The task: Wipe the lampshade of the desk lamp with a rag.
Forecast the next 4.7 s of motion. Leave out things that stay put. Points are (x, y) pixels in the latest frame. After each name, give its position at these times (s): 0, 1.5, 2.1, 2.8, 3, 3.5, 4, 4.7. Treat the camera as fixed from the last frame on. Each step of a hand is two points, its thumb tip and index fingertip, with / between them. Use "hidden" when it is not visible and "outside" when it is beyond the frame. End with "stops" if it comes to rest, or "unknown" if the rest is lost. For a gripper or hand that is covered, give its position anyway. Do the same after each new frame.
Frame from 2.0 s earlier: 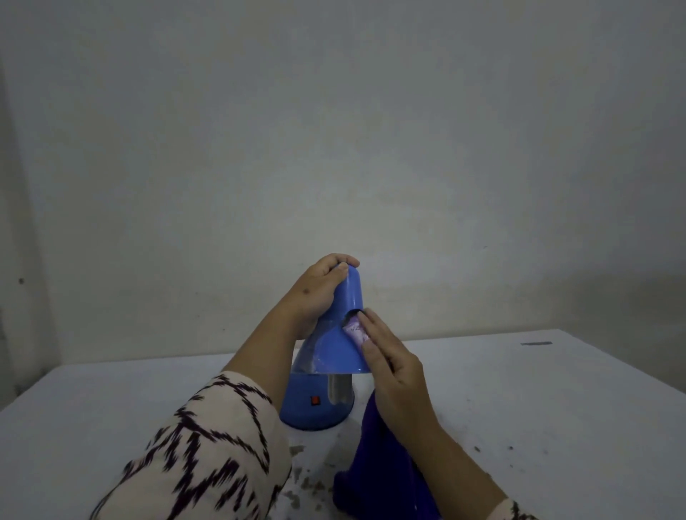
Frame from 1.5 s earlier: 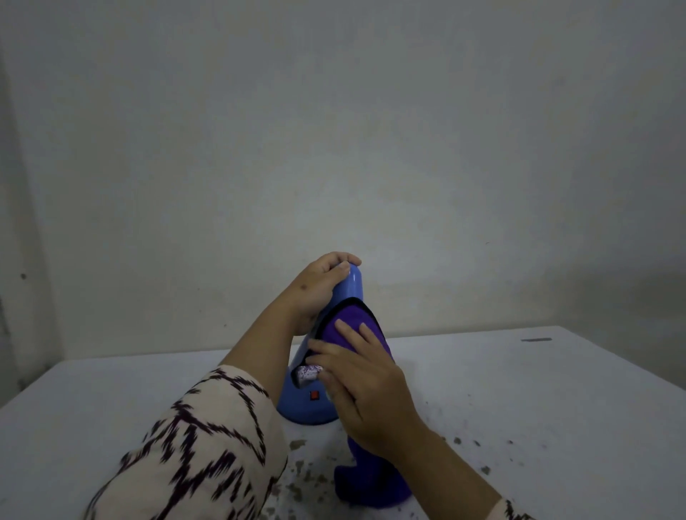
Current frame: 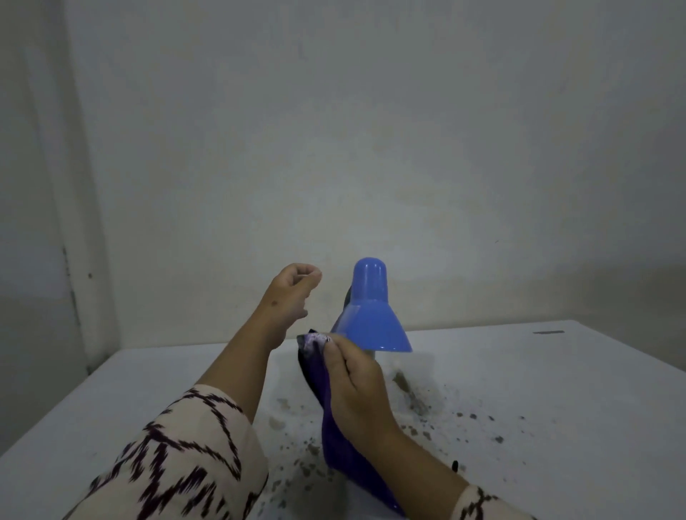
purple rag with black trim: (336, 434) (290, 406) (298, 413) (316, 398) (315, 405) (320, 404) (323, 404) (317, 404)
left hand: (318, 268)/(321, 273) (254, 305)/(238, 291) (298, 307)/(286, 301) (319, 290)/(328, 290) (346, 303)/(355, 285) (346, 306)/(346, 282) (347, 308)/(346, 278) (337, 314)/(347, 297)
right hand: (323, 340)/(303, 340) (280, 296)/(277, 291) (281, 290)/(284, 288) (366, 268)/(371, 245) (368, 266)/(372, 245) (368, 266)/(373, 244) (366, 267)/(371, 245) (358, 267)/(363, 248)

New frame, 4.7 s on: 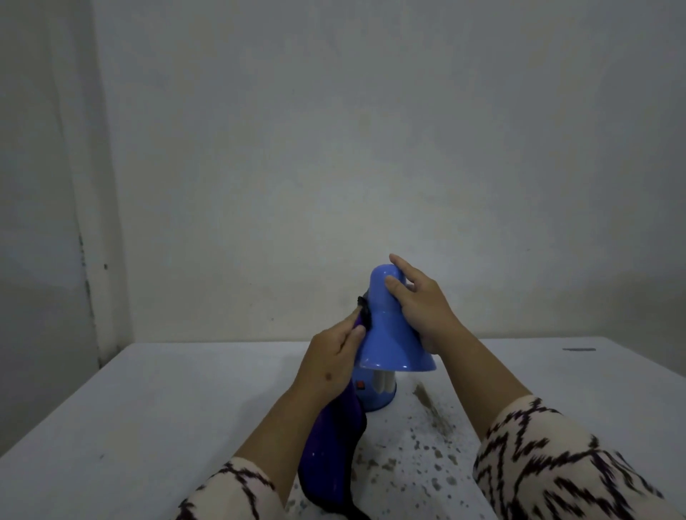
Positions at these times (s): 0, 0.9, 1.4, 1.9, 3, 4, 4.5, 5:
purple rag with black trim: (338, 420) (340, 452) (338, 462) (331, 413) (343, 424) (348, 431) (345, 425) (341, 435)
left hand: (361, 323)/(373, 305) (361, 351)/(359, 315) (380, 356)/(380, 321) (352, 311)/(367, 327) (398, 327)/(410, 302) (371, 336)/(378, 306) (360, 329)/(364, 304) (338, 344)/(341, 317)
right hand: (386, 273)/(390, 252) (385, 275)/(391, 254) (387, 275)/(391, 254) (387, 272)/(391, 253) (390, 272)/(391, 252) (397, 286)/(401, 264) (398, 283)/(403, 262) (389, 281)/(396, 260)

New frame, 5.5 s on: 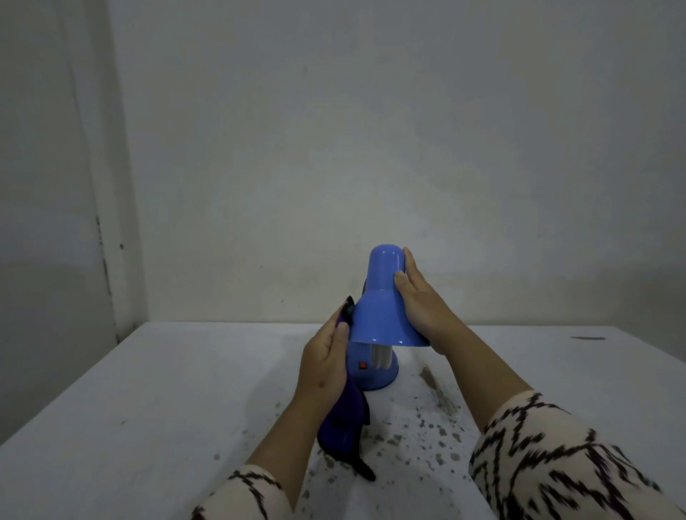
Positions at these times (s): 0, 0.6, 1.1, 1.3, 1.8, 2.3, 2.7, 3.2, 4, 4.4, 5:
purple rag with black trim: (346, 407) (339, 393) (340, 380) (339, 386) (338, 368) (352, 401) (346, 391) (344, 368) (349, 360) (351, 369) (356, 391)
left hand: (342, 320)/(352, 301) (353, 309)/(369, 323) (351, 298)/(366, 305) (356, 307)/(370, 318) (354, 267)/(373, 277) (394, 307)/(397, 273) (404, 307)/(415, 274) (399, 264)/(401, 232) (392, 254)/(405, 239) (397, 291)/(413, 271) (392, 315)/(412, 299)
right hand: (397, 266)/(406, 245) (399, 267)/(405, 246) (400, 263)/(405, 243) (399, 264)/(403, 243) (398, 262)/(403, 242) (402, 264)/(405, 244) (424, 253)/(397, 246) (415, 251)/(397, 245) (402, 262)/(400, 242) stops

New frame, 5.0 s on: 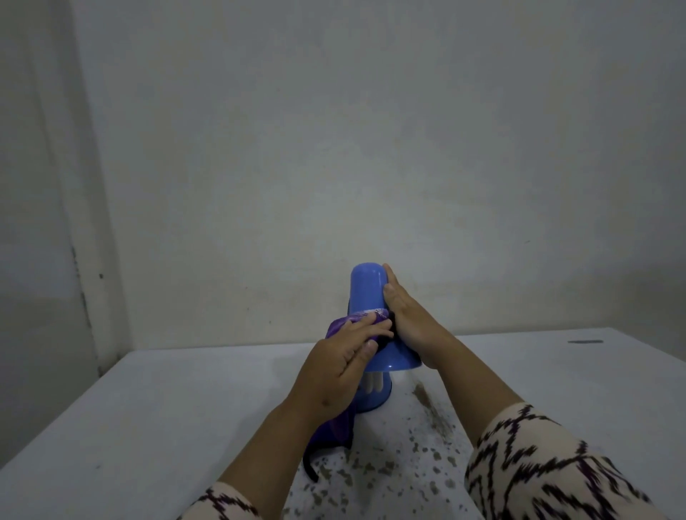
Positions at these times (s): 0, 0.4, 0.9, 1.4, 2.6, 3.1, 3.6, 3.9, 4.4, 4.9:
purple rag with black trim: (338, 423) (346, 424) (349, 437) (336, 409) (317, 410) (326, 435) (329, 473) (334, 501) (396, 466) (467, 447)
left hand: (373, 338)/(393, 320) (352, 334)/(358, 305) (362, 344)/(362, 310) (335, 308)/(357, 318) (367, 312)/(380, 291) (361, 336)/(379, 320) (363, 366)/(384, 362) (367, 385)/(397, 381) (394, 375)/(422, 376) (453, 325)/(484, 326)
right hand: (384, 279)/(383, 261) (383, 279)/(383, 262) (385, 280)/(384, 263) (385, 276)/(383, 261) (378, 276)/(376, 259) (379, 282)/(380, 264) (382, 285)/(384, 269) (391, 291)/(401, 274) (413, 324)/(414, 312) (495, 340)/(452, 348)

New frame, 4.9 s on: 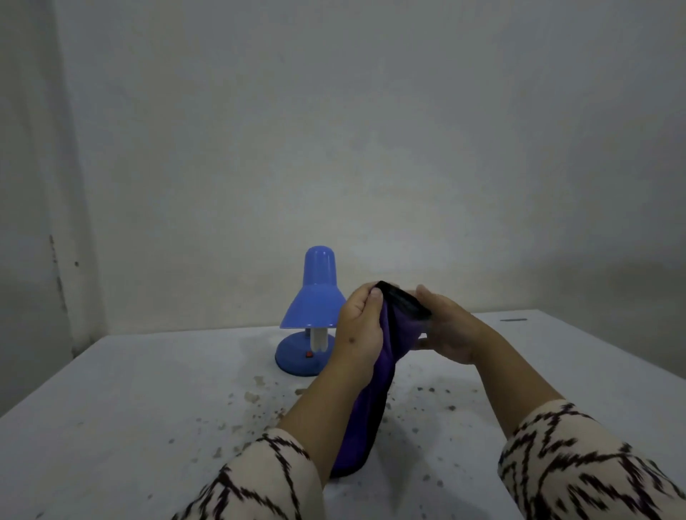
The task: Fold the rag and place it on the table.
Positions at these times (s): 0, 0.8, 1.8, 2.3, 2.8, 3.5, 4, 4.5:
purple rag with black trim: (382, 370) (444, 365) (439, 433) (435, 389) (456, 399) (442, 373) (433, 345) (437, 396)
left hand: (374, 283)/(394, 282) (454, 361)/(431, 311) (420, 400)/(377, 357) (422, 351)/(399, 321) (406, 353)/(385, 326) (414, 340)/(406, 306) (406, 332)/(408, 318) (416, 372)/(400, 376)
right hand: (399, 290)/(379, 305) (448, 277)/(441, 281) (434, 407)/(452, 416) (446, 371)/(433, 381) (467, 364)/(468, 356) (471, 321)/(468, 317) (465, 327)/(467, 332) (461, 374)/(471, 386)

